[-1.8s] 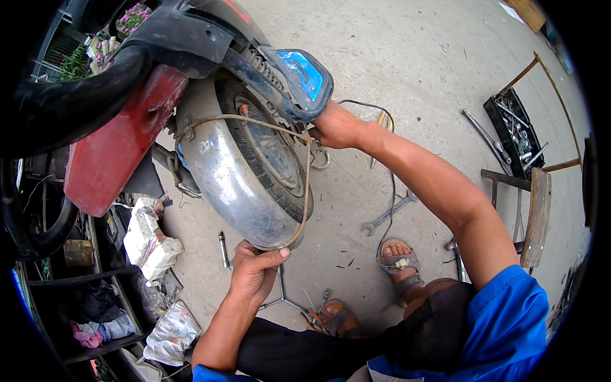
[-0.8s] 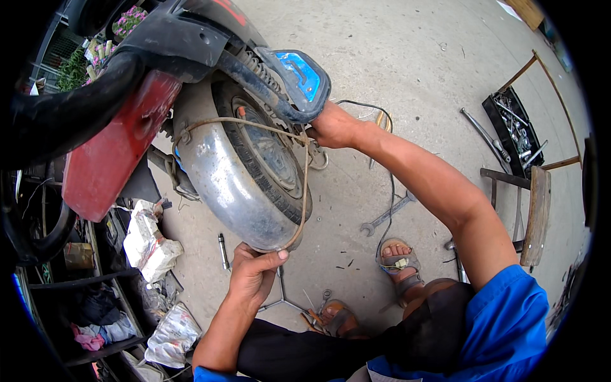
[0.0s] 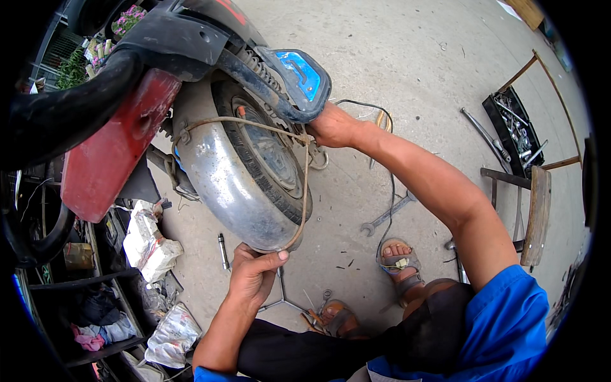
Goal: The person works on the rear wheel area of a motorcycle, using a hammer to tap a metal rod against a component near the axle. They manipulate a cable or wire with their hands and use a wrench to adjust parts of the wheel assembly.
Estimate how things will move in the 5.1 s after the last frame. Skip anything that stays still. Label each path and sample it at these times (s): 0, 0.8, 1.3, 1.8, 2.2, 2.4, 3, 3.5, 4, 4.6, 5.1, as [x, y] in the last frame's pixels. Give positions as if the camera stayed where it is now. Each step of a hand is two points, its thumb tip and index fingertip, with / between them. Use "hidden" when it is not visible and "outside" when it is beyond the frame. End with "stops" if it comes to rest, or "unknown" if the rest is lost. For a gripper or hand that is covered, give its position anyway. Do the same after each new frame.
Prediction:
black cable with white connector: [391, 178] [391, 178] [391, 178] [391, 178] [393, 173] [394, 175] [390, 154] stops
left hand: [285, 256]/[274, 224] [285, 256]/[274, 223] [285, 256]/[274, 222] [286, 256]/[274, 223] [290, 260]/[281, 231] [295, 271]/[288, 247] [274, 313]/[286, 314] [219, 311]/[230, 327] [210, 325]/[226, 328] [223, 369]/[248, 372] outside/[316, 381]
right hand: [306, 130]/[292, 119] [304, 128]/[293, 116] [307, 129]/[294, 117] [306, 130]/[295, 117] [337, 123]/[326, 102] [358, 117]/[350, 94] [445, 202]/[444, 198] [456, 291]/[460, 290] [457, 286]/[464, 278] [433, 302]/[437, 299] [419, 294]/[426, 284]

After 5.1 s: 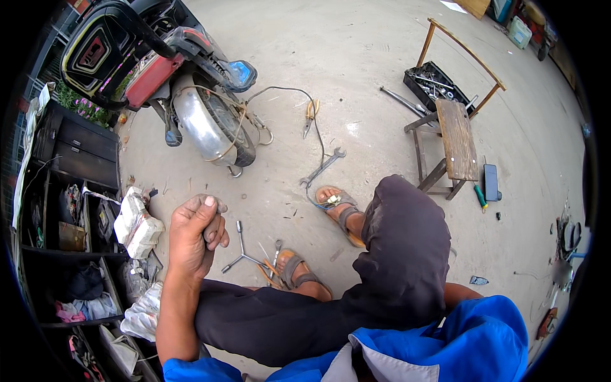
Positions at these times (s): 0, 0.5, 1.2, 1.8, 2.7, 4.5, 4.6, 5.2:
double open-end wrench: [323, 167] [323, 167] [323, 167] [323, 167] [319, 170] [284, 124] [283, 124] [277, 122]
left hand: [212, 196]/[223, 210] [280, 220]/[284, 215] [256, 207]/[252, 201] [247, 206]/[239, 202] [263, 184]/[266, 194] [246, 170]/[252, 177] [246, 169]/[252, 176] [247, 164]/[245, 164]
right hand: [368, 243]/[375, 236] [347, 224]/[354, 216] [376, 220]/[382, 214] [368, 215]/[370, 210] [338, 167]/[339, 164] [277, 128]/[293, 135] [276, 127]/[293, 134] [269, 123]/[282, 129]

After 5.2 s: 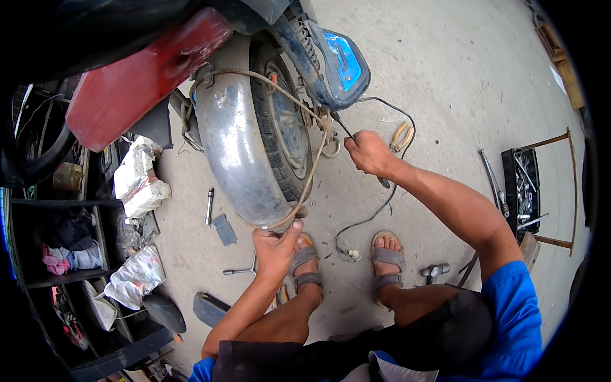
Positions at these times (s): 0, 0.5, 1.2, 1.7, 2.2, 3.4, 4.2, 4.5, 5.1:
double open-end wrench: [359, 148] [356, 155] [356, 152] [356, 147] [349, 140] [362, 140] [363, 141] [358, 150] [366, 138]
right hand: [347, 142]/[358, 153] [338, 143]/[345, 156] [345, 147]/[349, 146] [337, 131]/[339, 134] [349, 145]/[352, 142] [344, 128]/[349, 134] [344, 133]/[343, 137] [348, 143]/[351, 144] [346, 126]/[349, 133]

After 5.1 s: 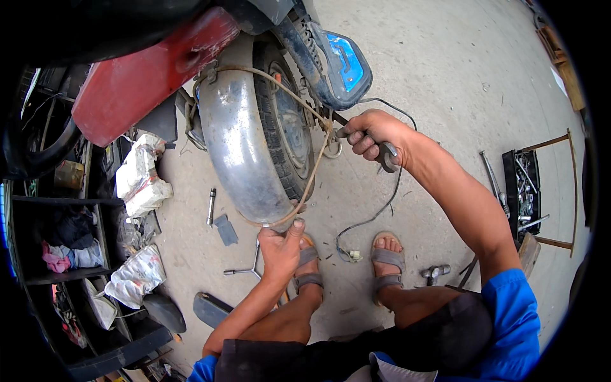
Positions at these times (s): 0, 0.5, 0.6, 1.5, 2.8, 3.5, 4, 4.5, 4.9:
double open-end wrench: [368, 138] [352, 140] [361, 149] [359, 148] [360, 152] [354, 143] [365, 151] [363, 153] [368, 149]
right hand: [347, 127]/[350, 134] [353, 146]/[355, 145] [352, 143]/[353, 141] [349, 144]/[348, 143] [351, 146]/[350, 145] [353, 146]/[353, 141] [351, 144]/[350, 150] [351, 148]/[348, 149] [352, 139]/[355, 147]

